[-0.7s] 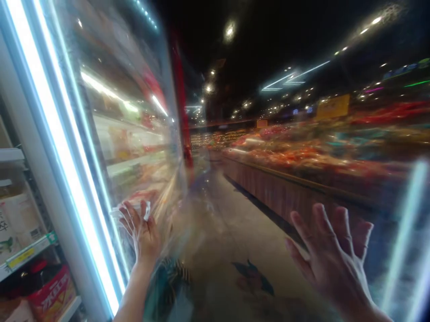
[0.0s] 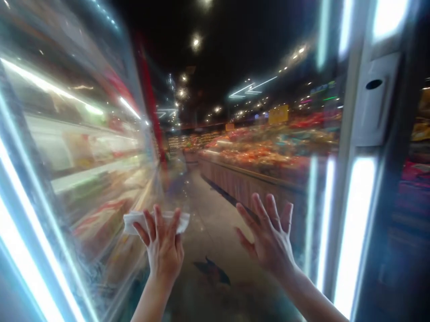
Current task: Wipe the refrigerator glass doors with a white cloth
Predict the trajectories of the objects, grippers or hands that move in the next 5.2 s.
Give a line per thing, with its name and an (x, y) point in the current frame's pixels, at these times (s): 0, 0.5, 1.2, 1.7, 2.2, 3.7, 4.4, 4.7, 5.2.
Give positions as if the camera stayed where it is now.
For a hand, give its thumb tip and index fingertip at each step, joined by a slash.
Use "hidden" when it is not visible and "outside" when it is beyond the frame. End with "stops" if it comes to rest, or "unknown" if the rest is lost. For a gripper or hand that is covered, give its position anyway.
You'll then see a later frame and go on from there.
white cloth: (156, 223) (203, 211) (220, 255) (178, 240) (137, 248) (128, 267) (63, 252) (94, 278) (111, 269)
left hand: (179, 235)/(181, 217) (224, 233)/(232, 213) (233, 260)/(244, 244) (197, 251)/(198, 234) (158, 261)/(155, 243) (143, 262)/(139, 247) (99, 257)/(80, 243) (111, 274)/(101, 260) (129, 273)/(120, 256)
right hand: (237, 229)/(239, 210) (251, 238)/(258, 220) (255, 257)/(258, 238) (227, 249)/(233, 231) (193, 260)/(196, 242) (163, 251)/(159, 232) (152, 254)/(144, 237) (153, 254)/(145, 237) (152, 256)/(147, 239)

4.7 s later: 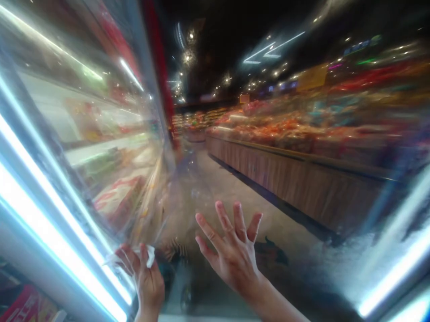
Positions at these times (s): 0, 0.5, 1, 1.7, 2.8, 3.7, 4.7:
white cloth: (131, 258) (150, 248) (229, 242) (306, 193) (292, 257) (299, 122) (354, 87)
left hand: (148, 252)/(137, 239) (169, 251)/(161, 235) (238, 244)/(257, 227) (330, 223)/(382, 198) (300, 267)/(333, 256) (302, 145)/(374, 96) (346, 126)/outside
right hand: (200, 233)/(196, 214) (200, 235)/(198, 217) (291, 215)/(322, 187) (427, 227)/outside (359, 214)/(398, 185) (377, 106)/outside unknown

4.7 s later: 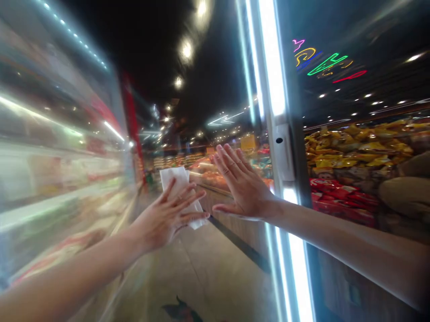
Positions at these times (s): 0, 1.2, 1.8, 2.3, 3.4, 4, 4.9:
white cloth: (183, 196) (24, 213) (66, 267) (89, 162) (152, 94) (171, 136) (148, 106)
left hand: (188, 212)/(208, 199) (58, 230)/(64, 205) (77, 272)/(88, 249) (71, 158)/(108, 150) (100, 161)/(101, 135) (110, 164)/(108, 137) (109, 166)/(106, 139)
right hand: (208, 210)/(213, 156) (139, 230)/(120, 188) (139, 236)/(120, 195) (107, 230)/(35, 198) (147, 157)/(146, 112) (182, 183)/(166, 142) (141, 157)/(136, 114)

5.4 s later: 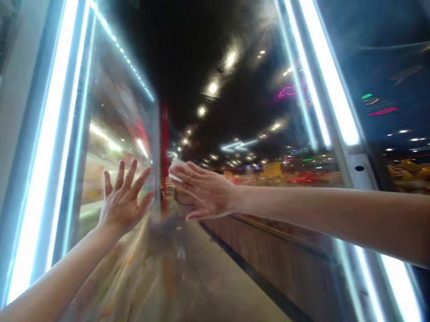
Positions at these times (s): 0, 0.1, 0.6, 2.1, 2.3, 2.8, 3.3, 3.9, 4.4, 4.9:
white cloth: (180, 172) (170, 166) (166, 160) (262, 205) (288, 168) (315, 163) (269, 192) (198, 191) (164, 234) (203, 192)
left hand: (152, 190)/(151, 166) (149, 193)/(148, 169) (147, 198)/(145, 174) (251, 222)/(266, 193) (269, 221)/(284, 190) (292, 218)/(308, 188) (253, 220)/(262, 193) (165, 240)/(167, 215) (146, 248)/(146, 223) (172, 244)/(174, 218)
right hand: (185, 205)/(172, 165) (174, 208)/(161, 166) (161, 215)/(154, 171) (267, 241)/(265, 195) (277, 217)/(286, 173) (298, 209)/(308, 169) (273, 232)/(259, 193) (199, 249)/(184, 208) (173, 279)/(152, 236) (204, 263)/(190, 218)

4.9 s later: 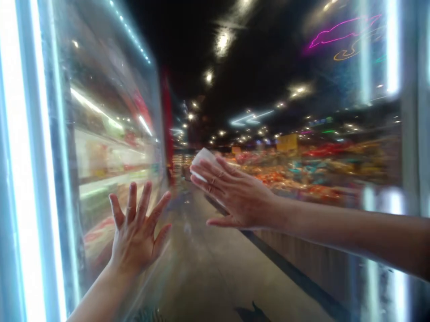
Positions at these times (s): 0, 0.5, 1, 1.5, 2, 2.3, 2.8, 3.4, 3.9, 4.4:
white cloth: (205, 165) (292, 216) (354, 198) (345, 211) (285, 246) (261, 222) (227, 269) (291, 203) (394, 230) (411, 182)
left hand: (170, 221)/(169, 195) (256, 231)/(269, 199) (276, 242)/(287, 213) (272, 248)/(285, 221) (204, 262)/(207, 239) (179, 260)/(178, 237) (185, 264)/(186, 240) (230, 251)/(240, 226) (326, 239)/(368, 210) (328, 213)/(377, 182)
right hand: (206, 241)/(189, 194) (275, 258)/(282, 210) (303, 240)/(340, 206) (299, 243)/(332, 213) (253, 264)/(271, 232) (228, 259)/(247, 226) (207, 285)/(212, 256) (262, 247)/(282, 215) (339, 246)/(385, 215) (348, 209)/(391, 173)

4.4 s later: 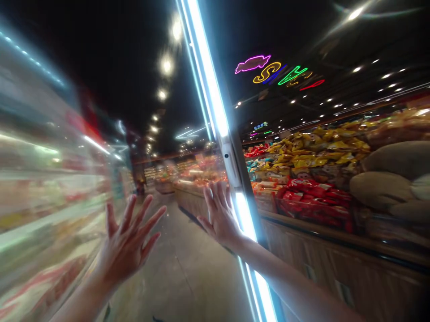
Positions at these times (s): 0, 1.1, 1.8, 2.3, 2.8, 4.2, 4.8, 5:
white cloth: (219, 194) (69, 184) (4, 253) (55, 304) (181, 240) (214, 244) outside outside
left hand: (159, 232)/(165, 210) (3, 273)/outside outside outside outside/(77, 313) (158, 311)/(161, 285) outside outside
right hand: (197, 218)/(205, 192) (54, 236)/(44, 201) outside outside/(38, 305) (160, 297)/(161, 260) (191, 289)/(202, 258) outside outside

